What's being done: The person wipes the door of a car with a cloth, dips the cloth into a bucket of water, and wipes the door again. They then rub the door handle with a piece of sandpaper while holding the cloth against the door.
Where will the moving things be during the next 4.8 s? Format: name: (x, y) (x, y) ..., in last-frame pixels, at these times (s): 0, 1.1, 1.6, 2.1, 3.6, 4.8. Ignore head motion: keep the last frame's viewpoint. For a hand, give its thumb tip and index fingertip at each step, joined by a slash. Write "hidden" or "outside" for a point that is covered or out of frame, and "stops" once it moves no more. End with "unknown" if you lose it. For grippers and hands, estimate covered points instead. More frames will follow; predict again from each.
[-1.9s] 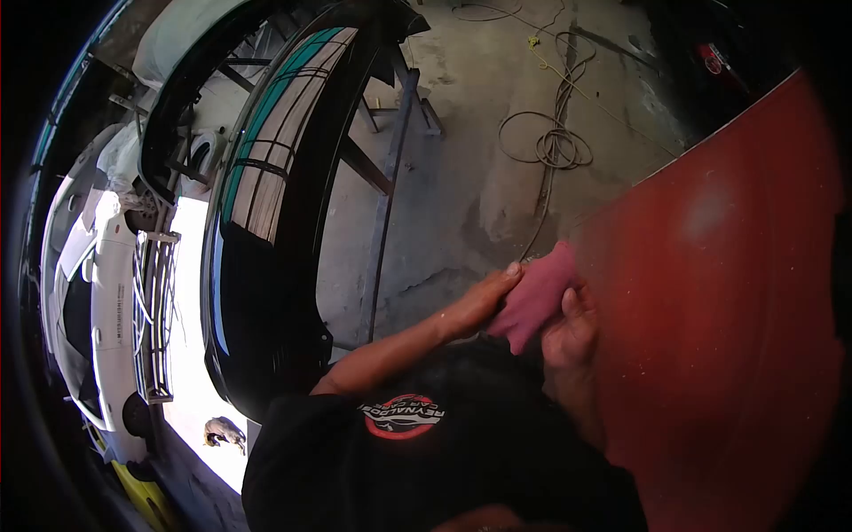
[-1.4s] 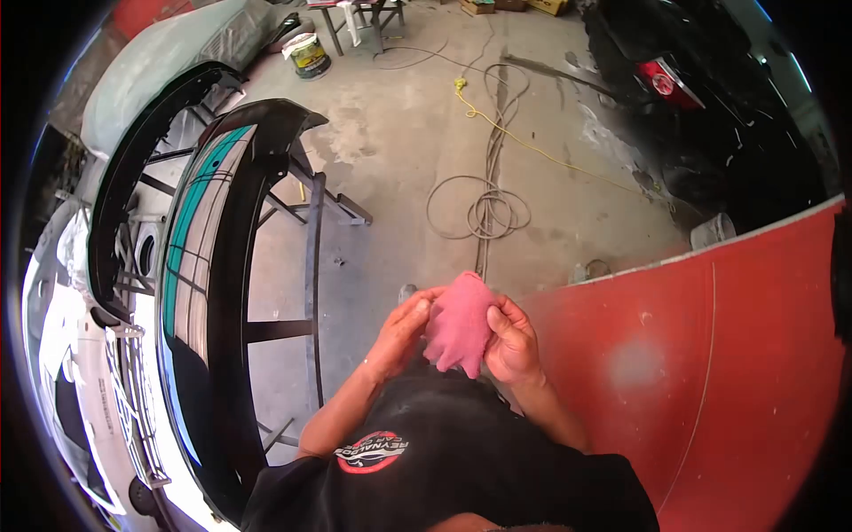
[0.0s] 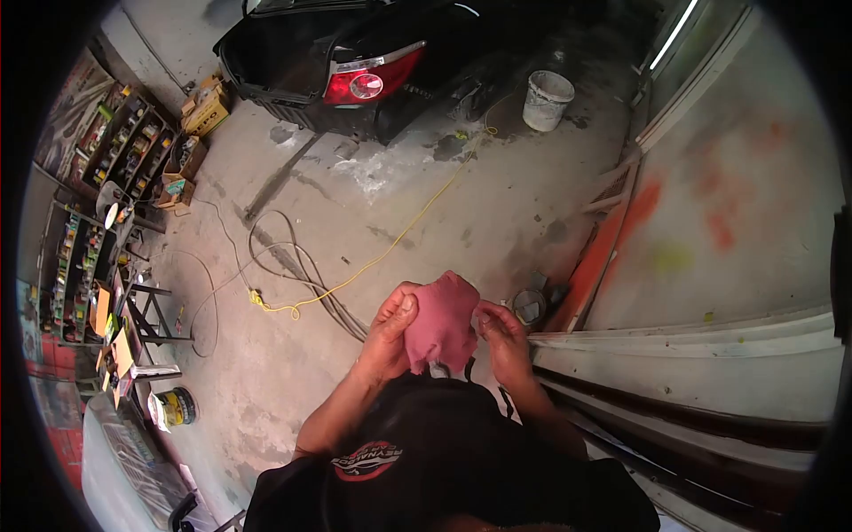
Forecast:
pink cloth: (442, 322) (551, 56) (545, 44) outside (509, 19) (515, 11)
left hand: (406, 298)/(425, 295) (550, 57)/(552, 54) (511, 66)/(508, 65) (490, 53)/(488, 54) (491, 70)/(489, 75) (501, 74)/(499, 77)
right hand: (486, 317)/(485, 303) (563, 63)/(546, 59) (556, 42)/(546, 41) outside (517, 10)/(520, 12) (518, 5)/(521, 7)

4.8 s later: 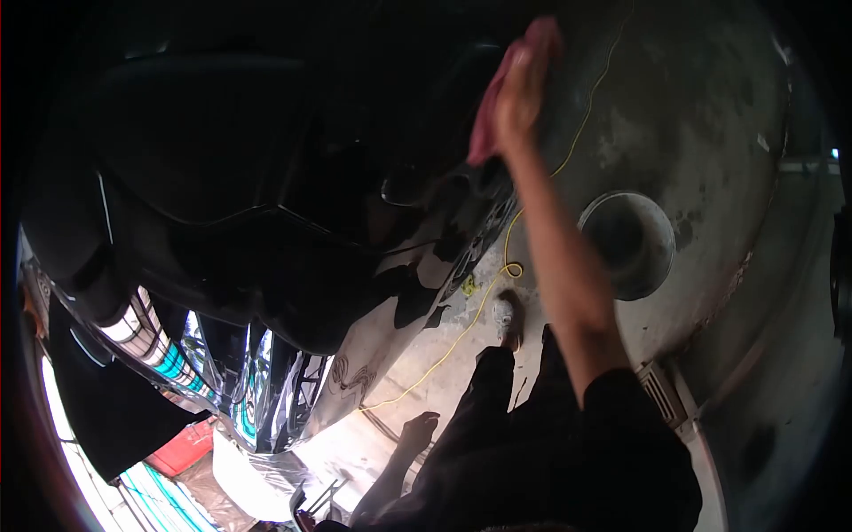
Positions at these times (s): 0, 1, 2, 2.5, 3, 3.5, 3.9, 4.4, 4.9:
pink cloth: (501, 93) (398, 157) (402, 125) (372, 156) (392, 210) (392, 247) (506, 103) (391, 271) (391, 290)
right hand: (508, 55)/(535, 28) (345, 230)/(354, 178) (371, 200)/(370, 157) (350, 212)/(348, 175) (384, 211)/(381, 196) (384, 241)/(385, 234) (500, 39)/(505, 40) (379, 243)/(370, 237) (378, 249)/(380, 245)

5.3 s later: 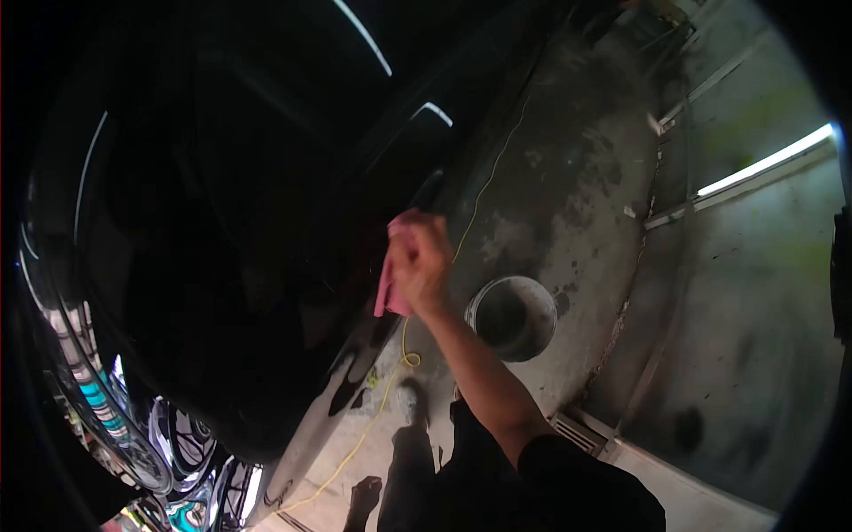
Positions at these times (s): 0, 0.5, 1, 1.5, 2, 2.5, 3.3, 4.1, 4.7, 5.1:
pink cloth: (397, 266) (430, 371) (460, 417) (564, 362) hidden hidden hidden (547, 156) hidden hidden
white plastic bucket: (511, 318) (511, 318) (511, 318) (511, 318) (511, 318) (517, 318) (578, 268) (643, 182) (596, 134) (594, 143)
left hand: (377, 481)/(378, 480) (384, 467)/(384, 459) (464, 427)/(459, 403) (570, 364)/(554, 334) (422, 453)/(420, 457) (441, 493)/(439, 498) (540, 378)/(539, 382) (558, 162)/(544, 158) (593, 147)/(584, 143) (584, 141)/(573, 141)
right hand: (396, 233)/(400, 224) (429, 333)/(425, 335) (492, 383)/(470, 383) (573, 353)/(568, 349) (591, 353)/(592, 354) (544, 322)/(551, 323) (597, 310)/(595, 302) (651, 212)/(647, 216) (606, 164)/(605, 162) (609, 178)/(606, 173)

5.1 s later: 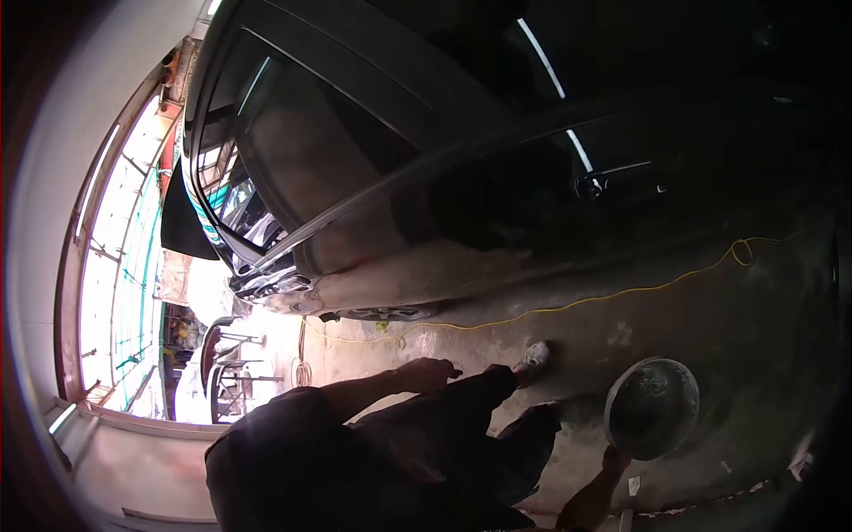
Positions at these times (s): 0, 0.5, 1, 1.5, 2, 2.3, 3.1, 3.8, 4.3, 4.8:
pink cloth: hidden hidden hidden (503, 324) (462, 379) (470, 337) (498, 433) (468, 234) (573, 156) (583, 182)
white plastic bucket: (651, 408) (638, 425) stops
left hand: (447, 382)/(459, 372) (448, 391)/(446, 389) (474, 389)/(471, 384) (502, 338)/(513, 311) (461, 377)/(480, 358) (468, 339)/(491, 316) (498, 441)/(514, 416) (471, 239)/(474, 205) (590, 194)/(612, 171) (598, 205)/(619, 192)
right hand: (612, 448)/(621, 441) (599, 458)/(609, 454) (612, 462)/(612, 462) (605, 455)/(610, 459) (562, 477)/(559, 480) (547, 483)/(547, 484) (606, 498)/(599, 502) (569, 498)/(569, 498) (536, 466)/(546, 463) (541, 477)/(537, 478)

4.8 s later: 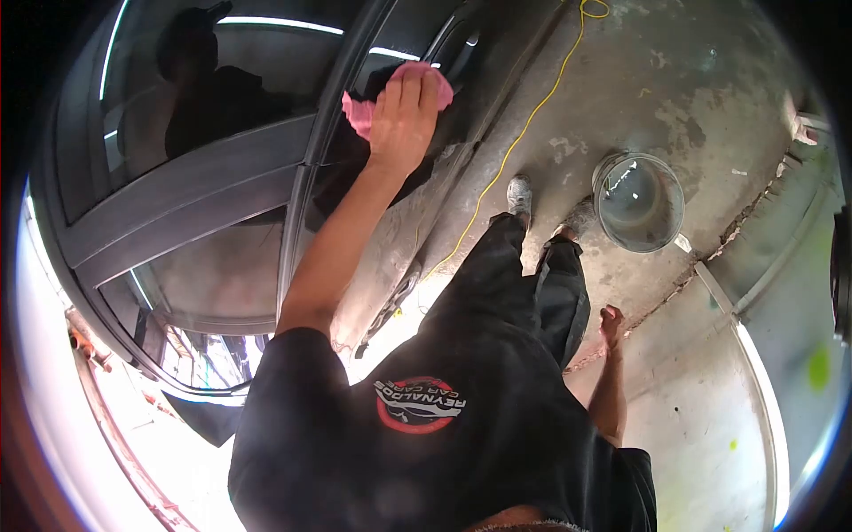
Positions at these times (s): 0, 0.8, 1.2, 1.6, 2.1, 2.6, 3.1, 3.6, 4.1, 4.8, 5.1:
pink cloth: (397, 97) (430, 35) (407, 104) (396, 27) (414, 31) (400, 37) (398, 36) (396, 34) (394, 33) (395, 37) (387, 41)
left hand: (426, 99)/(431, 74) (468, 39)/(471, 26) (418, 128)/(435, 112) (391, 46)/(421, 19) (418, 50)/(418, 28) (398, 53)/(401, 32) (425, 52)/(425, 31) (421, 53)/(420, 31) (397, 65)/(389, 38) (395, 58)/(409, 33) (394, 58)/(409, 27)
right hand: (607, 308)/(605, 312) (613, 290)/(616, 283) (612, 286)/(614, 279) (623, 266)/(623, 263) (631, 217)/(633, 212) (622, 199)/(627, 194) (605, 185)/(608, 182) (627, 198)/(624, 195) (606, 201)/(611, 193) (638, 236)/(643, 226) (642, 234)/(645, 223)

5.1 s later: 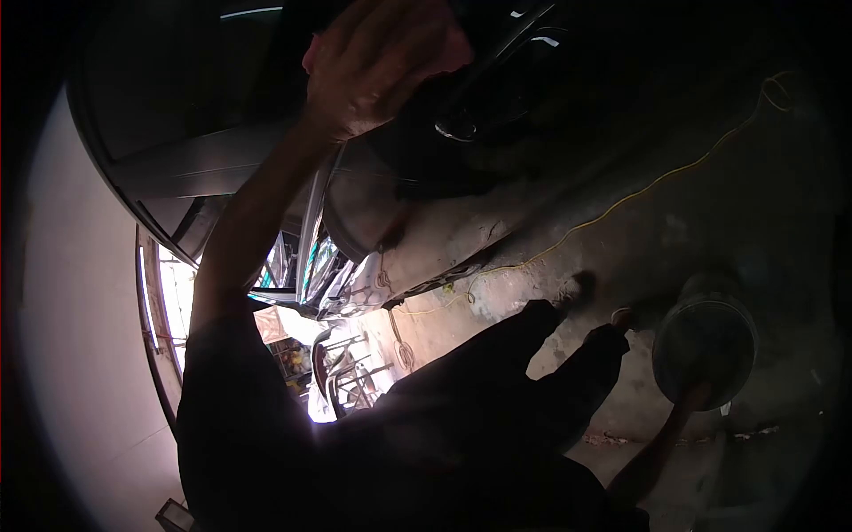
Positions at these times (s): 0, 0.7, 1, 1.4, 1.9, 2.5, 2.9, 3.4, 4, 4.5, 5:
pink cloth: (406, 43) (367, 47) (362, 54) (362, 57) (368, 53) (378, 47) (394, 45) (383, 41) (357, 52) (360, 57) (362, 58)
dark gray sandpaper piece: hidden hidden (627, 247) (494, 142) (498, 115) (493, 119) (520, 100) (528, 93) (481, 115) (486, 104) (479, 109)
left hand: (426, 66)/(438, 25) (408, 76)/(415, 36) (402, 75)/(408, 36) (409, 74)/(410, 36) (406, 73)/(411, 34) (409, 70)/(413, 32) (417, 65)/(429, 36) (413, 69)/(425, 38) (393, 72)/(396, 34) stops
right hand: (694, 375)/(704, 366) (718, 350)/(733, 341) (637, 218)/(654, 215) (497, 89)/(533, 96) (516, 60)/(537, 75) (510, 67)/(524, 84) (543, 44)/(556, 62) (550, 35)/(564, 54) (491, 57)/(505, 72) (497, 47)/(509, 59) (487, 48)/(503, 59)

